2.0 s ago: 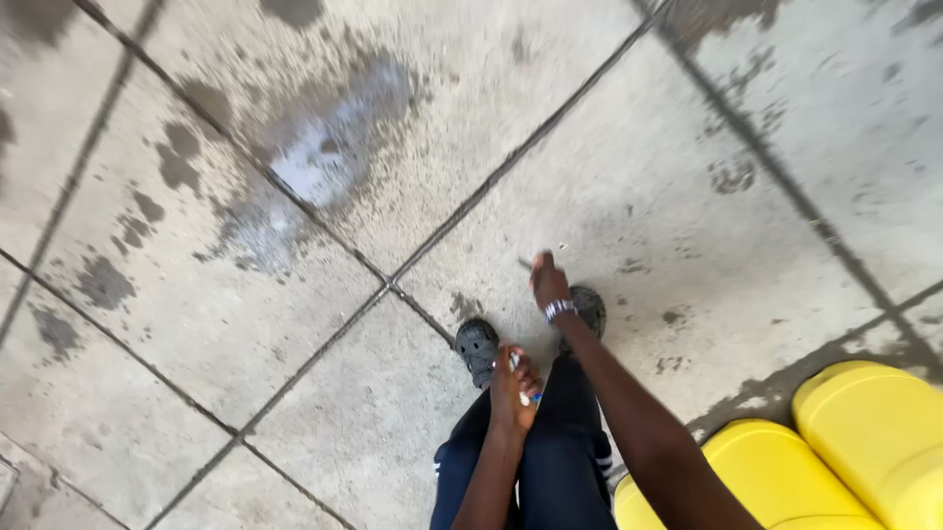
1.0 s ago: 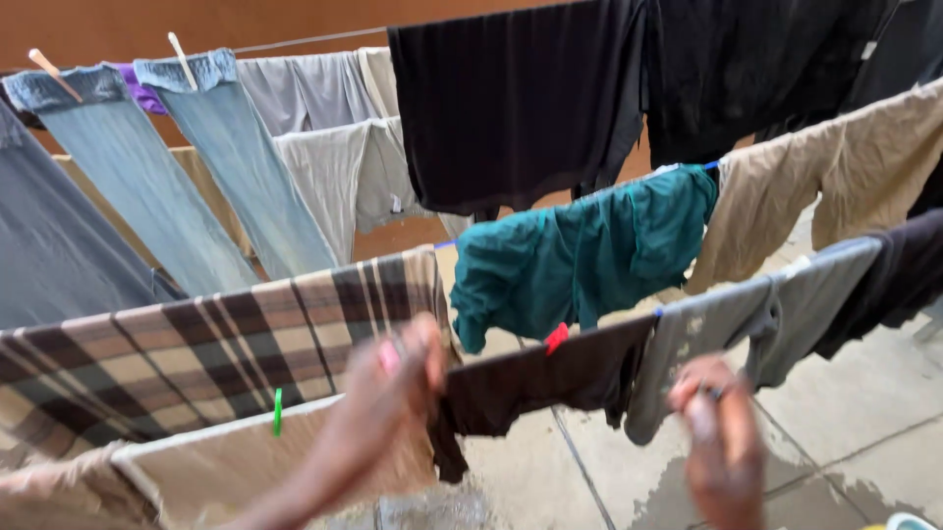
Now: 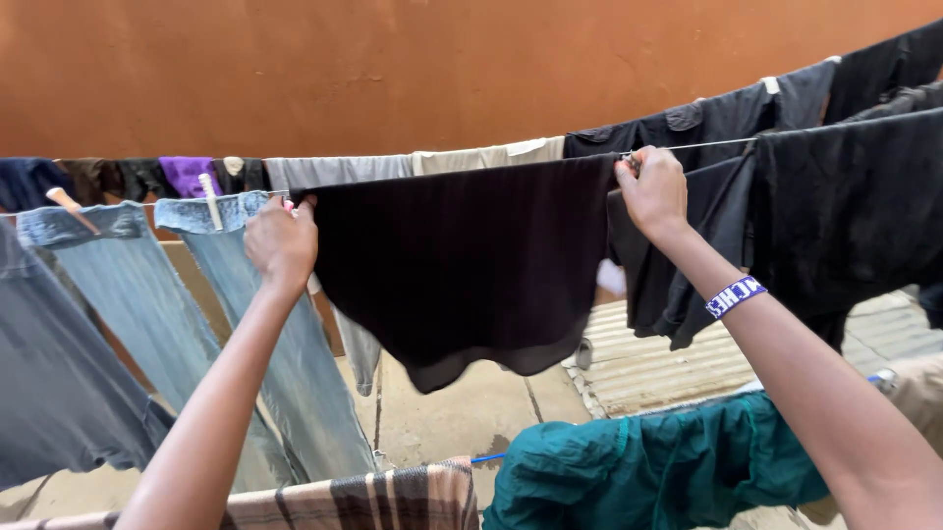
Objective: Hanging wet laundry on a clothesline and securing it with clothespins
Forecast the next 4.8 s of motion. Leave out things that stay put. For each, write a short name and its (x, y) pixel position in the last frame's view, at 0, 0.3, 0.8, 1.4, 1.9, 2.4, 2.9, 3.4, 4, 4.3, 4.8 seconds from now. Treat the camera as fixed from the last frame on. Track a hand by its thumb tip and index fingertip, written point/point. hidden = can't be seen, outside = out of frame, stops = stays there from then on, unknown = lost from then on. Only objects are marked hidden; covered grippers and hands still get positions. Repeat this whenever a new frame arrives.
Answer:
thin black top: (457, 272) (439, 284) (446, 299) (440, 301) (444, 285) (454, 281) (485, 257) (480, 276) (481, 290) stops
dark grey clothespin: (629, 160) (468, 185) hidden hidden (469, 175) (594, 224) hidden hidden (607, 162) (607, 170) (606, 184)
bunch of clothespins: (289, 206) (388, 206) (411, 195) (412, 201) (412, 194) (329, 255) (258, 209) (377, 176) (465, 196) stops
left hand: (313, 200)/(293, 209) (398, 196)/(386, 174) (422, 196)/(425, 194) (426, 205)/(430, 205) (422, 195)/(426, 185) (334, 259)/(318, 267) (298, 197)/(300, 207) (370, 179)/(365, 179) (462, 203)/(453, 201) stops
right hand: (622, 168)/(625, 163) (483, 183)/(474, 174) (432, 181)/(438, 180) (441, 183)/(450, 200) (493, 129)/(483, 157) (574, 221)/(586, 221) (633, 144)/(631, 145) (612, 151)/(626, 156) (606, 141)/(609, 147) (604, 159)/(612, 175) (607, 158)/(605, 178)

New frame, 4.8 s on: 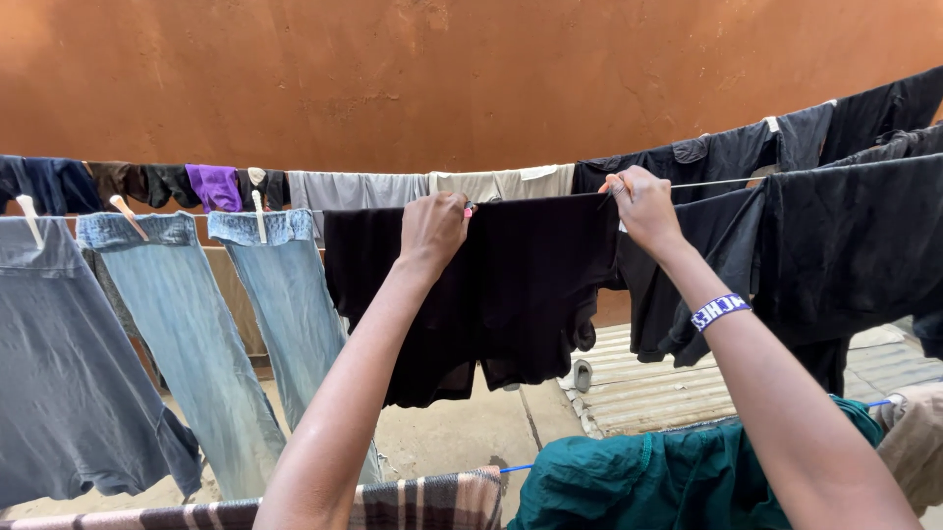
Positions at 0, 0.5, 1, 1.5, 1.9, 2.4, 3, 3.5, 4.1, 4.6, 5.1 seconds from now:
thin black top: (479, 297) (478, 296) (480, 289) (484, 286) (483, 284) (493, 291) (488, 294) (436, 291) stops
black sweatshirt: (852, 247) (852, 247) (852, 247) (852, 247) (852, 247) (852, 247) (852, 247) (852, 247) (852, 247) outside outside
dark grey clothespin: (606, 197) hidden hidden hidden hidden (484, 175) (479, 204) (448, 196) stops
white clothespin: hidden hidden hidden hidden hidden hidden hidden (578, 228) (783, 251) outside outside
bunch of clothespins: (469, 211) (471, 213) (466, 209) (323, 257) (337, 328) (450, 197) (442, 203) (569, 184) (742, 195) (732, 217) (695, 180)
left hand: (467, 216)/(458, 215) (467, 218)/(461, 213) (457, 214)/(458, 198) (338, 256)/(316, 256) (340, 339)/(326, 336) (450, 201)/(443, 193) (439, 201)/(439, 204) (588, 143)/(595, 173) (761, 178)/(756, 203) (762, 214)/(732, 219) (721, 173)/(687, 194)
right hand: (606, 175)/(604, 194) (603, 172)/(613, 191) (620, 201)/(631, 212) (616, 238)/(625, 248) (608, 304)/(617, 306) (496, 146)/(491, 173) (465, 192)/(489, 178) (626, 207)/(611, 223) (803, 260)/(790, 260) outside outside

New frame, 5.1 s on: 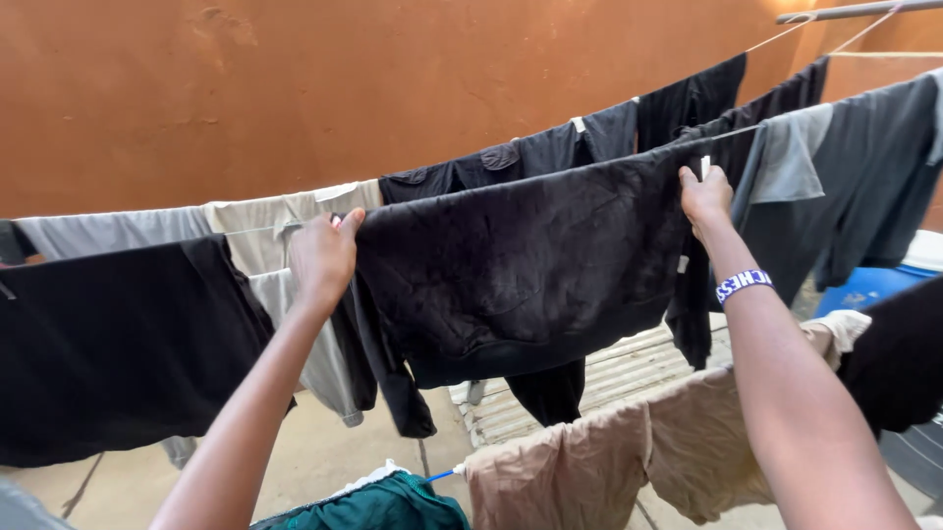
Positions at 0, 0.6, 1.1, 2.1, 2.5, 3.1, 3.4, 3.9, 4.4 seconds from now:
black sweatshirt: (523, 268) (478, 268) (477, 286) (471, 296) (472, 299) (439, 281) stops
grey shorts: (840, 184) (840, 184) (840, 184) (840, 184) (840, 184) (840, 184) (840, 184) (840, 184) (804, 192)
white clothespin: (706, 168) (476, 171) (468, 176) (476, 183) (477, 220) (449, 192) stops
blue clothespin: hidden hidden hidden hidden hidden hidden hidden (828, 178) (904, 107)
bunch of clothespins: (336, 219) (446, 199) (450, 212) (458, 226) (454, 229) (432, 222) (525, 215) (665, 199) (720, 211)
left hand: (357, 211)/(340, 234) (443, 201)/(436, 187) (436, 215)/(441, 206) (446, 230)/(450, 221) (444, 233)/(450, 219) (444, 204)/(463, 207) (526, 194)/(546, 196) (682, 179)/(693, 191) (730, 212)/(703, 213)
right hand: (680, 171)/(694, 177) (489, 176)/(490, 167) (464, 177)/(476, 180) (471, 186)/(480, 196) (473, 178)/(481, 187) (473, 205)/(481, 207) (577, 243)/(564, 240) (824, 191)/(807, 200) (904, 119)/(890, 127)

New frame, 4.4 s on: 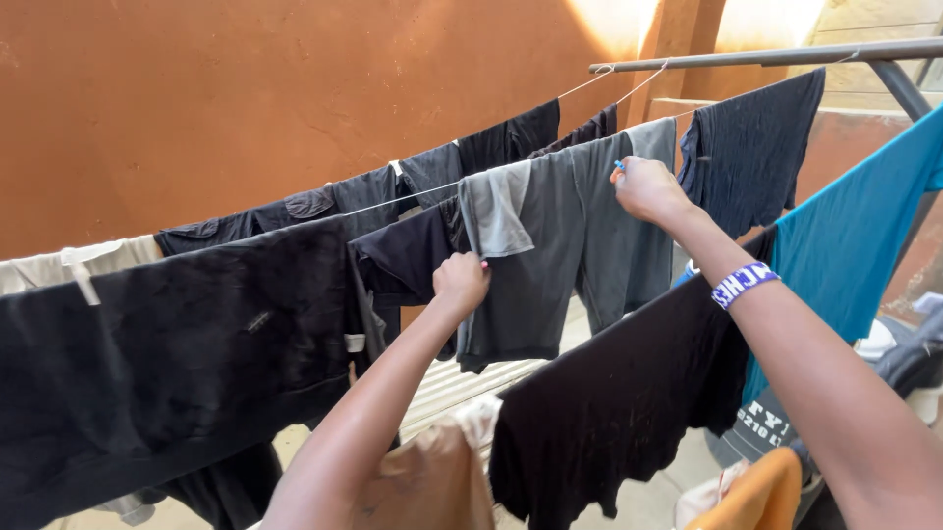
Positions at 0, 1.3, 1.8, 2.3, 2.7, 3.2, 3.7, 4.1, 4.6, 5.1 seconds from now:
grey shorts: (560, 243) (495, 279) (488, 271) (493, 286) (483, 267) (467, 285) stops
navy T-shirt: (751, 155) (751, 155) (751, 155) (751, 155) (751, 155) (751, 155) (751, 155) (751, 155) (751, 155) (831, 155)
blue clothespin: (619, 165) (503, 166) hidden hidden hidden (500, 186) stops
blue clothespin: hidden hidden hidden hidden hidden hidden hidden (823, 57) (783, 118) (823, 90)
bunch of clothespins: (482, 265) (484, 188) (475, 193) (476, 199) (487, 166) (665, 126) (752, 57) (758, 52) (697, 138) (732, 157)
left hand: (489, 266)/(469, 266) (484, 195)/(480, 187) (469, 199)/(470, 195) (476, 199)/(475, 202) (497, 152)/(499, 159) (648, 104)/(660, 109) (758, 52)/(758, 48) (756, 54)/(753, 43) (701, 136)/(685, 143) (733, 154)/(723, 167)
right hand: (624, 175)/(619, 182) (498, 144)/(499, 160) (486, 165)/(494, 170) (487, 182)/(495, 191) (518, 166)/(520, 167) (697, 147)/(692, 148) (819, 78)/(812, 58) (844, 64)/(832, 68) (799, 133)/(799, 123) (827, 94)/(830, 104)

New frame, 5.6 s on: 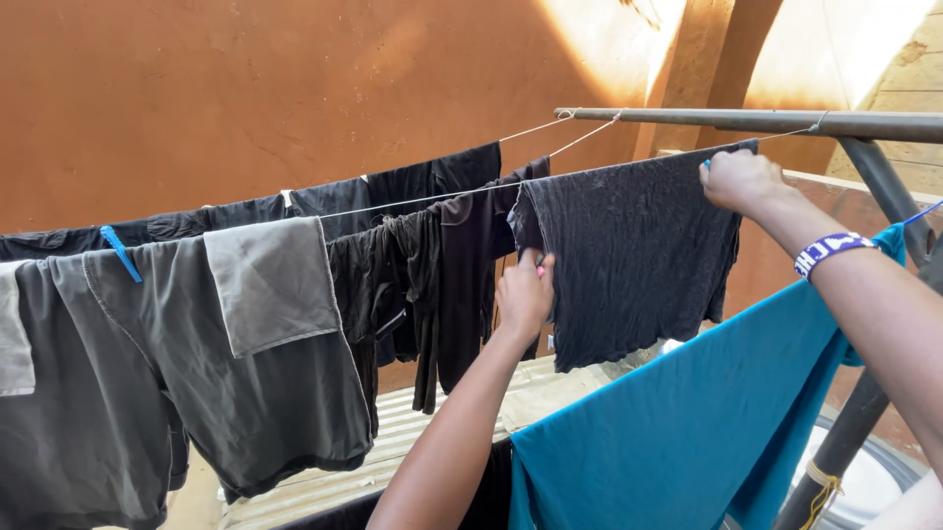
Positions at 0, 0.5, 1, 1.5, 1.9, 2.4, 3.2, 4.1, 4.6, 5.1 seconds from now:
navy T-shirt: (626, 258) (575, 265) (555, 266) (584, 261) (564, 267) (559, 245) (554, 258) (530, 265) (528, 237) (520, 267)
blue clothespin: (707, 163) (653, 143) (669, 200) (717, 149) (707, 173) (688, 101) (639, 131) (651, 186) (680, 92) (669, 141)
bunch of clothespins: (539, 268) (450, 215) (437, 240) (427, 254) (387, 175) (389, 153) (422, 159) (422, 244) (362, 137) (381, 182)
left hand: (552, 256)/(539, 262) (455, 211)/(450, 221) (439, 224)/(433, 240) (458, 193)/(421, 215) (417, 179)/(400, 199) (389, 159)/(375, 162) (447, 180)/(427, 184) (436, 257)/(411, 265) (380, 145)/(368, 163) (386, 188)/(370, 197)
right hand: (697, 163)/(722, 170) (664, 145)/(671, 148) (661, 214)/(672, 222) (709, 163)/(703, 172) (691, 185)/(674, 192) (678, 120)/(652, 116) (649, 134)/(645, 136) (643, 205)/(658, 203) (669, 99)/(664, 121) (640, 150)/(665, 169)

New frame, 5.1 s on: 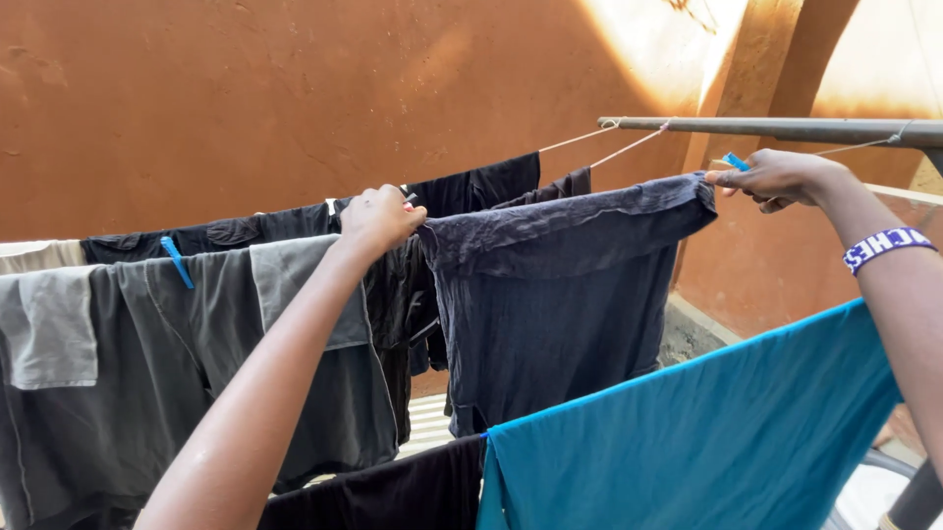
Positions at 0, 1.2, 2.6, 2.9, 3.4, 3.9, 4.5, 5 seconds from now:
navy T-shirt: (557, 294) (554, 299) (553, 297) (553, 298) (553, 294) (552, 299) (554, 299) (548, 312)
blue clothespin: (735, 162) (695, 178) (717, 172) (711, 171) (721, 168) (717, 166) (698, 184) (687, 210)
bunch of clothespins: (410, 203) (407, 211) (411, 223) stops
right hand: (699, 172)/(729, 193) (707, 193)/(721, 174) (722, 153)/(712, 166) (724, 157)/(716, 168) (738, 162)/(713, 171) (724, 148)/(714, 167) (710, 176)/(707, 180) (699, 195)/(698, 200)

